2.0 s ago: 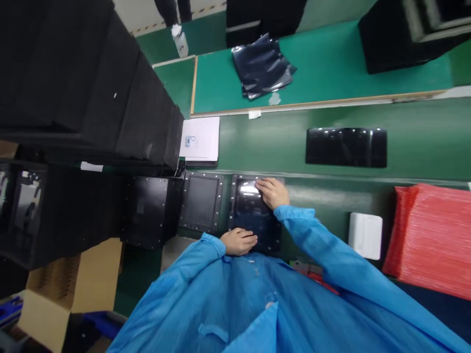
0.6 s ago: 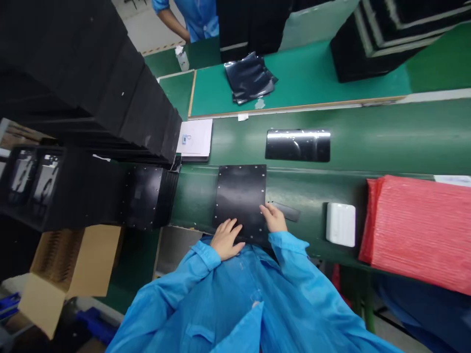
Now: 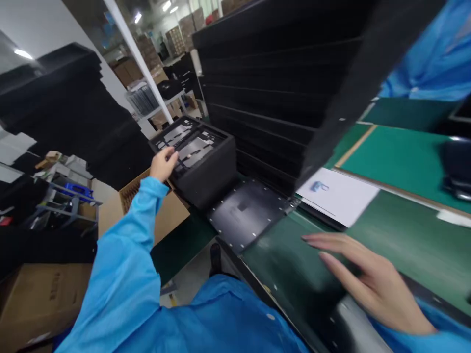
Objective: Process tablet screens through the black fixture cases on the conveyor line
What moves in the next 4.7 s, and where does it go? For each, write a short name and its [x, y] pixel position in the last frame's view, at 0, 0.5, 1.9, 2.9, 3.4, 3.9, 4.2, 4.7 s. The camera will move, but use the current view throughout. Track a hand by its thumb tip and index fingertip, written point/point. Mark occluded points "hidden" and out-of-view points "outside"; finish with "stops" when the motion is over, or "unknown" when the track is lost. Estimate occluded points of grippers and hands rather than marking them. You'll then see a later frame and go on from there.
black fixture lid: [247, 213] [247, 213] [247, 213] [247, 213] [247, 213] [247, 213] [245, 210] [379, 322]
black fixture base: hidden hidden hidden hidden hidden hidden [243, 213] [389, 336]
tablet screen assembly with silver back: [177, 134] [183, 138] [83, 177] [111, 211] [124, 210] hidden hidden hidden
tablet screen assembly with silver back: [197, 149] [200, 155] hidden [168, 185] hidden hidden hidden hidden
left hand: [180, 157]/[179, 152] [171, 141]/[166, 144] [78, 193]/[65, 192] [109, 218]/[109, 222] [123, 208]/[123, 212] [159, 201]/[162, 205] [239, 208]/[233, 195] [353, 286]/[340, 273]
right hand: [316, 251]/[301, 245] [183, 177]/[183, 162] unknown

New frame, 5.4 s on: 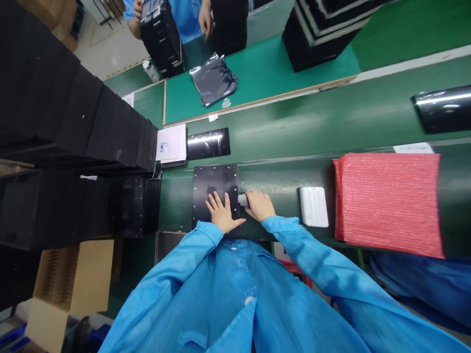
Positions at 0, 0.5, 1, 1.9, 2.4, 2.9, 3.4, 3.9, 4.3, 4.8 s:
black fixture lid: [215, 196] [193, 198] [184, 197] [177, 199] stops
black fixture base: [235, 196] [217, 199] [219, 199] [219, 199] [219, 199] [219, 199] [218, 199] [218, 207] [217, 198] [217, 198]
tablet screen assembly with silver back: hidden [214, 196] [204, 197] outside [14, 209] [31, 207] stops
glossy black tablet screen: [208, 144] [208, 144] [208, 144] hidden hidden [221, 197] [219, 196] [218, 206] [216, 196] [221, 197]
flat metal pry tool: [243, 200] [258, 199] stops
left hand: [243, 220]/[225, 193] [195, 213]/[191, 188] [173, 206]/[166, 192] outside unknown
right hand: [246, 205]/[245, 195] [233, 219]/[230, 201] [206, 197]/[211, 201] unknown

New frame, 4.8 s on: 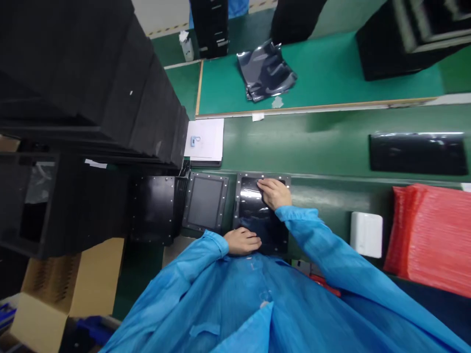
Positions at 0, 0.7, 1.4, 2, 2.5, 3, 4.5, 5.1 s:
black fixture lid: [205, 202] [212, 204] [258, 215] [267, 214] [267, 214] [267, 214] hidden hidden
black fixture lid: [153, 208] [153, 208] [153, 208] [153, 208] [159, 214] [231, 216] [258, 207] [223, 209]
black fixture base: hidden hidden hidden hidden [166, 215] [230, 218] [260, 211] [260, 211]
tablet screen assembly with silver back: hidden hidden hidden hidden hidden hidden [298, 218] [280, 224]
flat metal pry tool: [303, 218] [303, 218] [303, 218] [303, 218] [303, 218] [303, 218] [292, 199] [322, 207]
left hand: [255, 251]/[262, 249] [206, 211]/[197, 200] [279, 261]/[277, 235] [230, 228]/[234, 213] [146, 221]/[137, 215] [211, 210]/[205, 197] [288, 230]/[281, 199] [233, 218]/[224, 194]
right hand: [260, 191]/[251, 186] [268, 258]/[260, 240] [280, 224]/[268, 221] [333, 225]/[325, 220] [173, 221]/[178, 209] [251, 228]/[254, 223] [315, 214]/[314, 199] [299, 209]/[286, 207]

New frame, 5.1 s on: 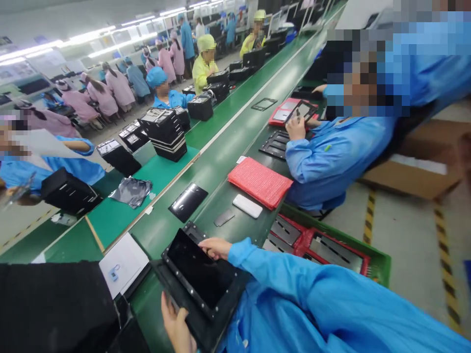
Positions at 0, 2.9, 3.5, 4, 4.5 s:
black fixture lid: [180, 306] [165, 324] stops
black fixture base: [204, 277] [204, 277] [204, 277] [204, 264] [206, 271]
glossy black tablet screen: [188, 202] [209, 257] [203, 262] [202, 262] [204, 269]
left hand: [181, 306]/[162, 294] outside outside [210, 307]/[192, 298] [166, 255]/[164, 254]
right hand: [199, 245]/[198, 250] [204, 247]/[202, 246] [203, 250]/[201, 241] [227, 272]/[225, 260] [189, 231]/[187, 228]

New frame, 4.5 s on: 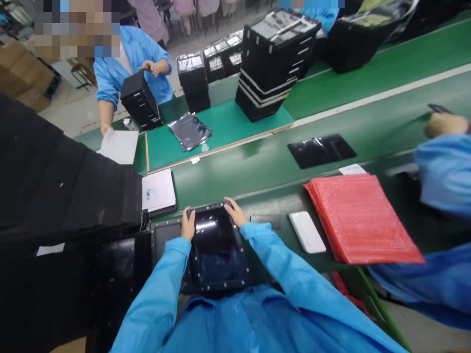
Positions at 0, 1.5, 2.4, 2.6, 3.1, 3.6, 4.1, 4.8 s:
black fixture lid: [166, 243] [165, 253] [189, 263] [207, 262] [216, 249] [193, 260] [193, 260] hidden
black fixture lid: [118, 279] [118, 279] [118, 279] [118, 279] [118, 279] [126, 273] [157, 271] [214, 242]
black fixture base: [218, 247] [223, 238] [223, 238] [223, 238] hidden hidden hidden hidden
black fixture base: hidden hidden hidden hidden hidden hidden [148, 284] [195, 256]
left hand: [192, 211]/[190, 207] [171, 265]/[173, 251] [190, 289]/[191, 282] [240, 310]/[239, 296] [235, 307]/[234, 291] [105, 297]/[88, 299] [127, 281]/[130, 275] [228, 260]/[217, 240]
right hand: [224, 206]/[223, 200] [233, 259]/[243, 247] [211, 281]/[202, 258] [223, 258]/[216, 256] [262, 247]/[258, 245] [148, 281]/[155, 268] [155, 279]/[163, 273] [257, 228]/[262, 212]

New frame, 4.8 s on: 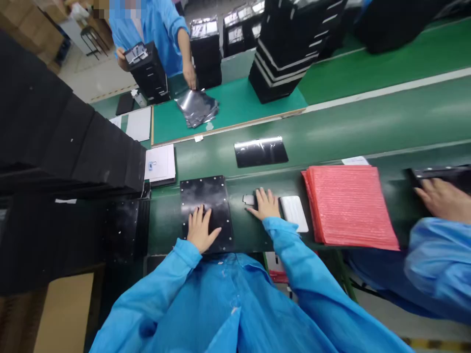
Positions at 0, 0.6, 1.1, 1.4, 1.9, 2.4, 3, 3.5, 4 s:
black fixture lid: [206, 213] [204, 209] [175, 218] [181, 218] [189, 211] [169, 218] stops
black fixture base: [188, 221] [227, 205] [205, 215] [209, 214] [207, 216] [209, 214] stops
tablet screen assembly with silver back: hidden hidden [205, 211] [209, 210] [195, 217] [179, 219] outside outside outside
glossy black tablet screen: [261, 152] [261, 152] [261, 152] [261, 152] [261, 152] [261, 152] [225, 160] hidden hidden
flat metal pry tool: [249, 200] [233, 210] [249, 210] [249, 210] [249, 210] hidden hidden hidden hidden
left hand: [215, 225]/[208, 208] [229, 231]/[213, 204] [179, 224]/[182, 217] [184, 225]/[187, 215] [184, 223]/[184, 209] [176, 230]/[183, 220] outside outside [66, 261]/[72, 255]
right hand: [247, 203]/[255, 191] [239, 213]/[232, 207] [224, 205]/[226, 199] [227, 204]/[228, 196] [222, 214]/[220, 210] [237, 191]/[217, 190] [230, 156]/[231, 151] unknown

